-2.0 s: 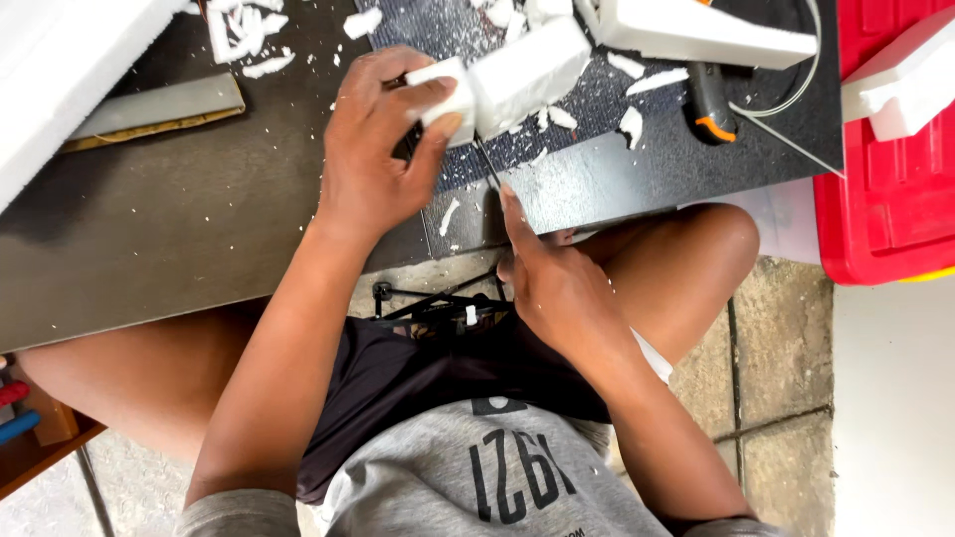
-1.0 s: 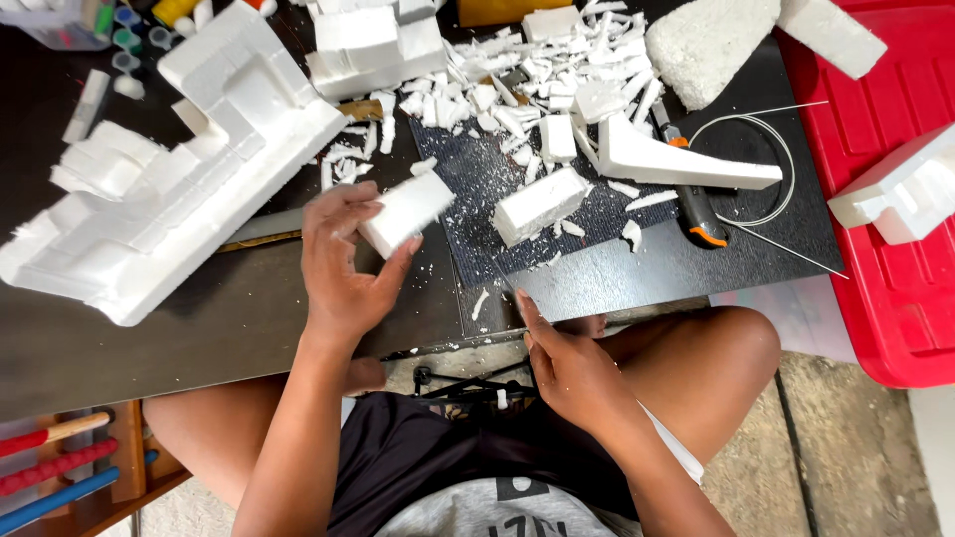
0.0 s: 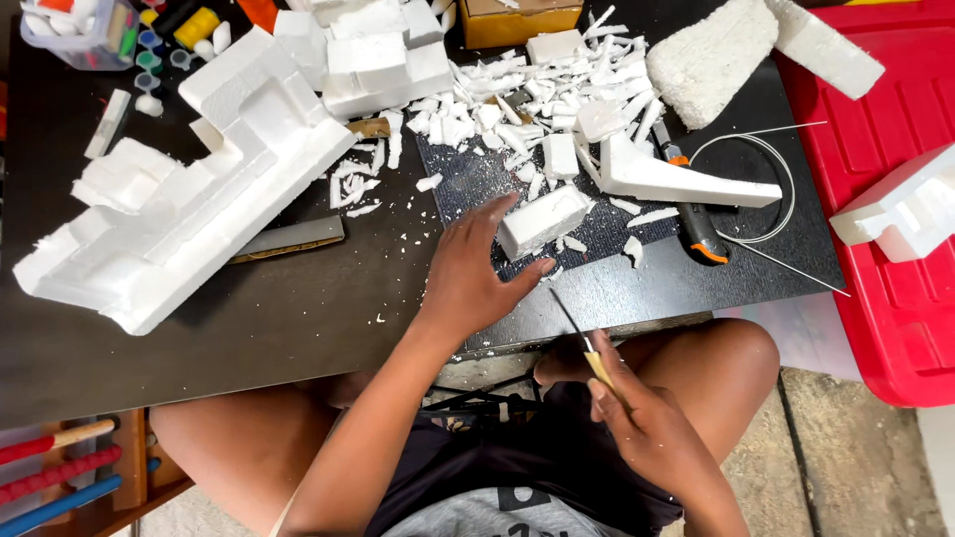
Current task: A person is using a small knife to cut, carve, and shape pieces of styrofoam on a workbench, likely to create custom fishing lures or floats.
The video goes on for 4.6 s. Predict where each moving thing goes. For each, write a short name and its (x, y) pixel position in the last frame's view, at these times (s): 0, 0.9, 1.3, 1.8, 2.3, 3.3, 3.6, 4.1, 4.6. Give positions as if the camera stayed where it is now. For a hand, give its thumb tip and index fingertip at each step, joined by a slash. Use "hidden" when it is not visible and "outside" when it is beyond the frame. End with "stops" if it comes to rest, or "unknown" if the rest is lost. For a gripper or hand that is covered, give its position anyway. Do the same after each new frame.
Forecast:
small wooden-handled knife: (582, 337) (499, 257) (504, 251) (507, 260) (504, 248) hidden hidden hidden hidden
rectangular styrofoam block: (542, 221) (488, 241) stops
left hand: (549, 263)/(515, 198) (481, 261)/(467, 228) stops
right hand: (595, 394)/(598, 329) (523, 337)/(508, 280) (527, 356)/(516, 277) (538, 368)/(522, 288) (535, 350)/(514, 273) (533, 359)/(516, 280) (530, 357)/(512, 276) (525, 361)/(509, 284) (530, 365)/(512, 287)

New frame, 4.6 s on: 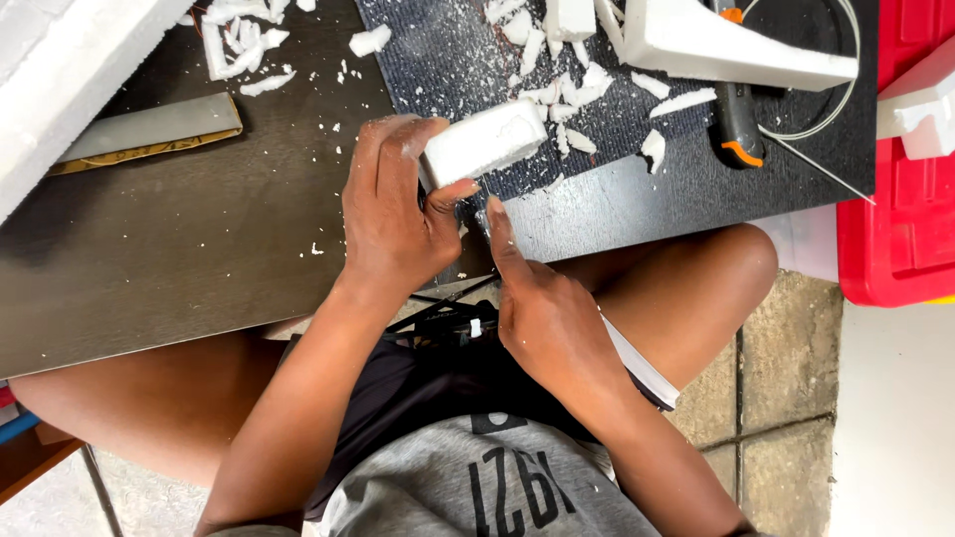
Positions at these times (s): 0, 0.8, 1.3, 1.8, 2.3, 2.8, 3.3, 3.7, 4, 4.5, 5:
small wooden-handled knife: hidden hidden hidden hidden (489, 204) (524, 195) (576, 144) outside outside outside outside
rectangular styrofoam block: (483, 143) (520, 134) (518, 131) (514, 133) (510, 134) (505, 123) (484, 97) (484, 97) (471, 73) (516, 20) outside
flat styrofoam slice: hidden hidden hidden hidden hidden (442, 154) (374, 141) (334, 103) outside outside outside
left hand: (462, 171)/(437, 125) (534, 150)/(495, 89) (530, 147)/(489, 97) (529, 146)/(487, 99) (528, 145)/(491, 87) (473, 138)/(463, 52) (391, 185)/(363, 67) (298, 95)/(308, 72) outside outside outside
right hand: (519, 301)/(497, 202) (515, 294)/(490, 201) (509, 277)/(484, 190) (520, 295)/(491, 205) (525, 304)/(504, 222) (555, 295)/(542, 212) (589, 259)/(591, 171) (528, 153)/(616, 3) (494, 125)/outside (537, 75)/outside (617, 40)/outside

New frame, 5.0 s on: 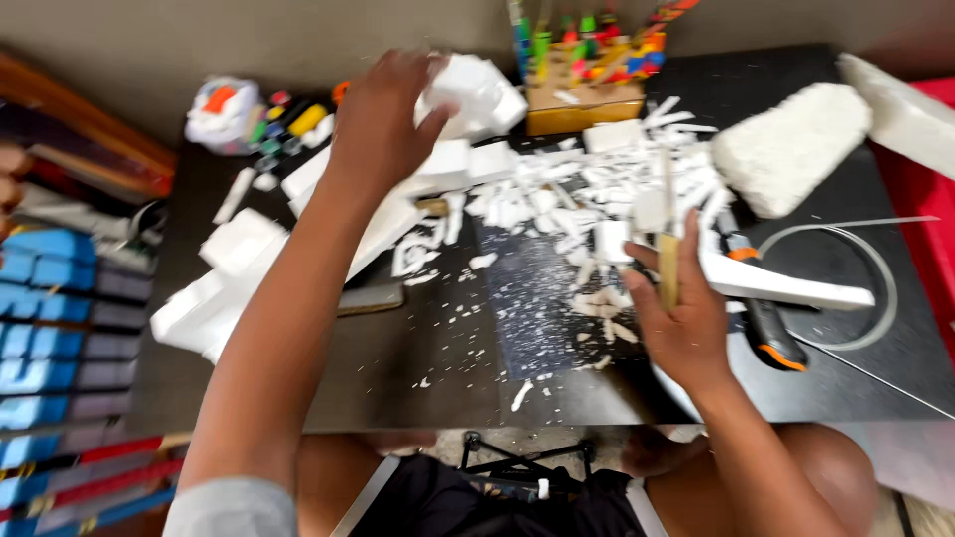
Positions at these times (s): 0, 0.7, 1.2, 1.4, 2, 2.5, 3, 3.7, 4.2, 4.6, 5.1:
small wooden-handled knife: (667, 231) (582, 303) (585, 298) (585, 300) (618, 289) (757, 260) (757, 266) (727, 273) (674, 288) (719, 278) (640, 284)
rectangular styrofoam block: (455, 87) (429, 94) stops
long molded styrofoam packaging: (246, 276) (298, 254) (124, 210) (177, 190) (386, 174) (560, 296) (555, 303) (522, 326) (487, 341) (563, 352) (623, 396)
left hand: (449, 106)/(442, 60) (205, 349)/(148, 322) (28, 309)/(9, 310) (82, 278)/(75, 288) (288, 284)/(251, 259) (415, 329)/(397, 290) (426, 343)/(406, 303) (389, 359)/(360, 306) (353, 371)/(343, 318) (465, 455)/(453, 388) (540, 430)/(529, 379)
right hand: (629, 274)/(696, 209) (585, 348)/(588, 282) (588, 340)/(592, 283) (585, 338)/(590, 281) (604, 322)/(623, 268) (715, 296)/(764, 255) (707, 300)/(765, 260) (669, 317)/(748, 256) (623, 342)/(702, 270) (661, 319)/(741, 261) (622, 349)/(662, 248)

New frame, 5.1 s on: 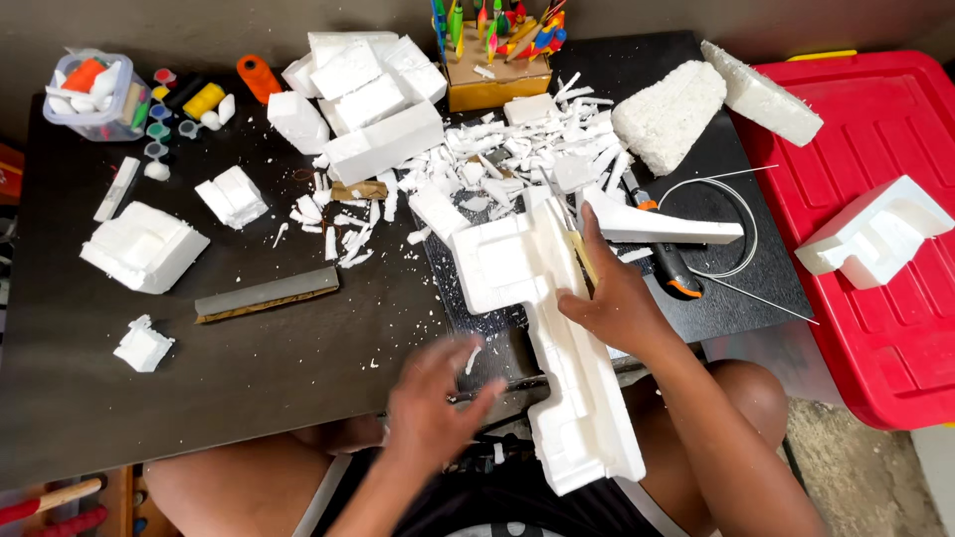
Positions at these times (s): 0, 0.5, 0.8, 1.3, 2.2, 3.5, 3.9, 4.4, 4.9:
small wooden-handled knife: (573, 236) (561, 252) (525, 271) (498, 264) (488, 250) (489, 269) (496, 273) (502, 285) (506, 298)
long molded styrofoam packaging: (567, 343) (569, 348) (545, 323) (550, 307) (548, 297) (547, 290) (556, 300) (554, 308) (556, 315)
left hand: (499, 384)/(482, 339) (501, 328)/(464, 244) (502, 328)/(464, 241) (499, 329)/(462, 250) (499, 332)/(464, 251) (500, 331)/(466, 250) (507, 336)/(465, 249) (510, 335)/(466, 247) (503, 343)/(466, 254)
right hand: (564, 296)/(587, 202) (556, 293)/(566, 228) (555, 336)/(540, 275) (531, 331)/(510, 278) (523, 320)/(508, 271) (521, 313)/(509, 283) (539, 327)/(513, 283) (544, 336)/(518, 298) (550, 363)/(522, 314)

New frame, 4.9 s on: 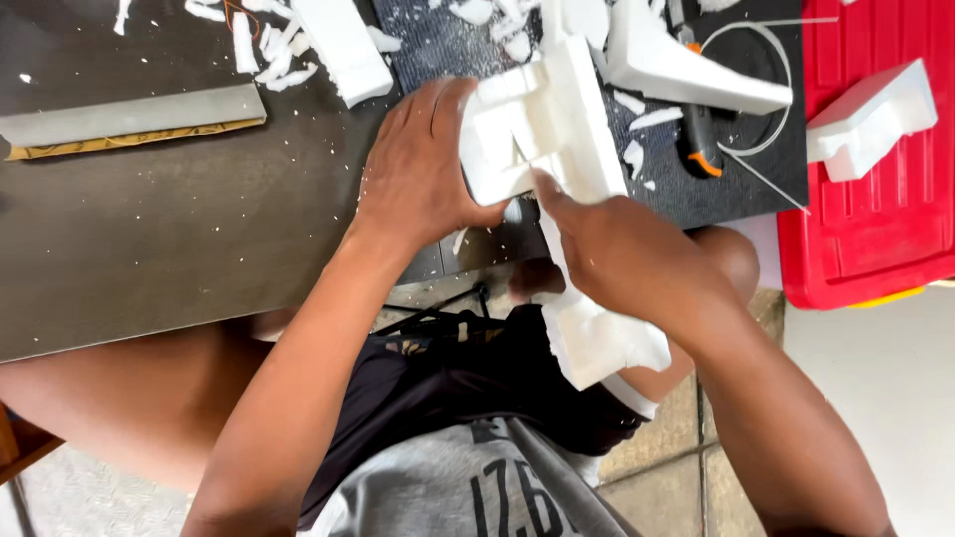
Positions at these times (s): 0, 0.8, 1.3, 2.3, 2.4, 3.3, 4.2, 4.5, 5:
small wooden-handled knife: (522, 154) (532, 175) (532, 184) (533, 200) (535, 207) (698, 273) (704, 181) (706, 197) outside
long molded styrofoam packaging: (579, 182) (578, 191) (581, 194) (581, 209) (580, 203) (588, 213) (623, 194) (630, 203) outside
notched styrofoam chunk: hidden hidden hidden hidden hidden hidden (473, 155) (477, 143) (485, 108)
left hand: (504, 212)/(468, 84) (507, 210)/(471, 85) (507, 209)/(468, 81) (504, 204)/(466, 83) (503, 205)/(470, 74) (504, 198)/(456, 76) (505, 233)/(415, 86) (494, 215)/(413, 79) (500, 178)/(435, 43)
right hand: (575, 241)/(538, 177) (578, 260)/(546, 195) (578, 268)/(542, 195) (575, 283)/(541, 217) (580, 293)/(548, 226) (686, 335)/(670, 263) (660, 257)/(655, 239) (665, 257)/(653, 248) outside

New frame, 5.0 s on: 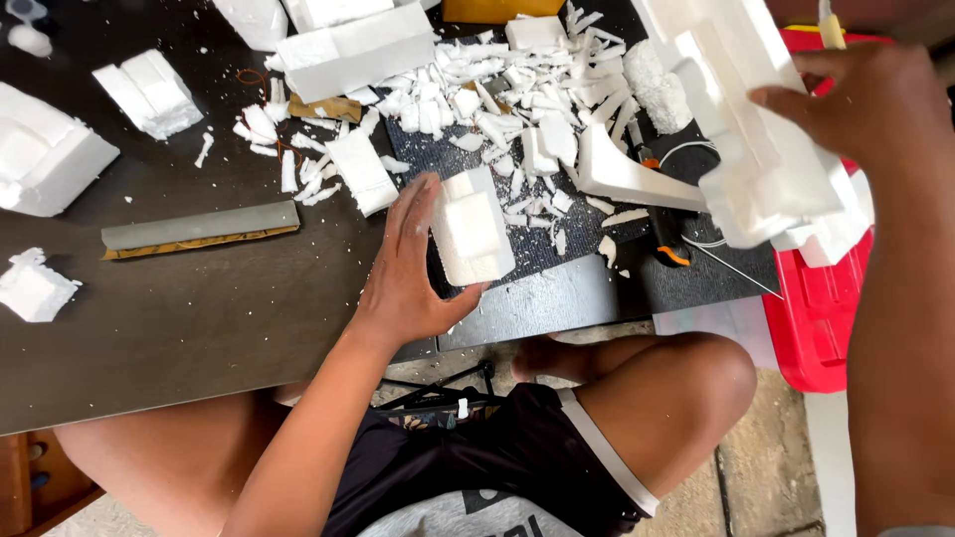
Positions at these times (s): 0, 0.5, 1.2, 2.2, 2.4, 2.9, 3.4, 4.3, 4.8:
small wooden-handled knife: (830, 27) (709, 133) (555, 221) (548, 214) (558, 214) (556, 224) (558, 224) (556, 227) (539, 237)
long molded styrofoam packaging: (746, 112) (743, 90) stops
left hand: (486, 279)/(432, 184) (484, 270)/(433, 193) (481, 271)/(448, 211) (455, 245)/(422, 180) (437, 232)/(433, 183) (506, 292)/(450, 177) (495, 276)/(450, 198) (480, 276)/(454, 178) (482, 271)/(439, 177)
right hand: (756, 95)/(804, 91) (679, 170)/(662, 169) (521, 268)/(535, 219) (523, 260)/(531, 217) (531, 263)/(538, 222) (538, 266)/(556, 217) (541, 267)/(568, 217) (541, 266)/(572, 215) (538, 278)/(556, 227)

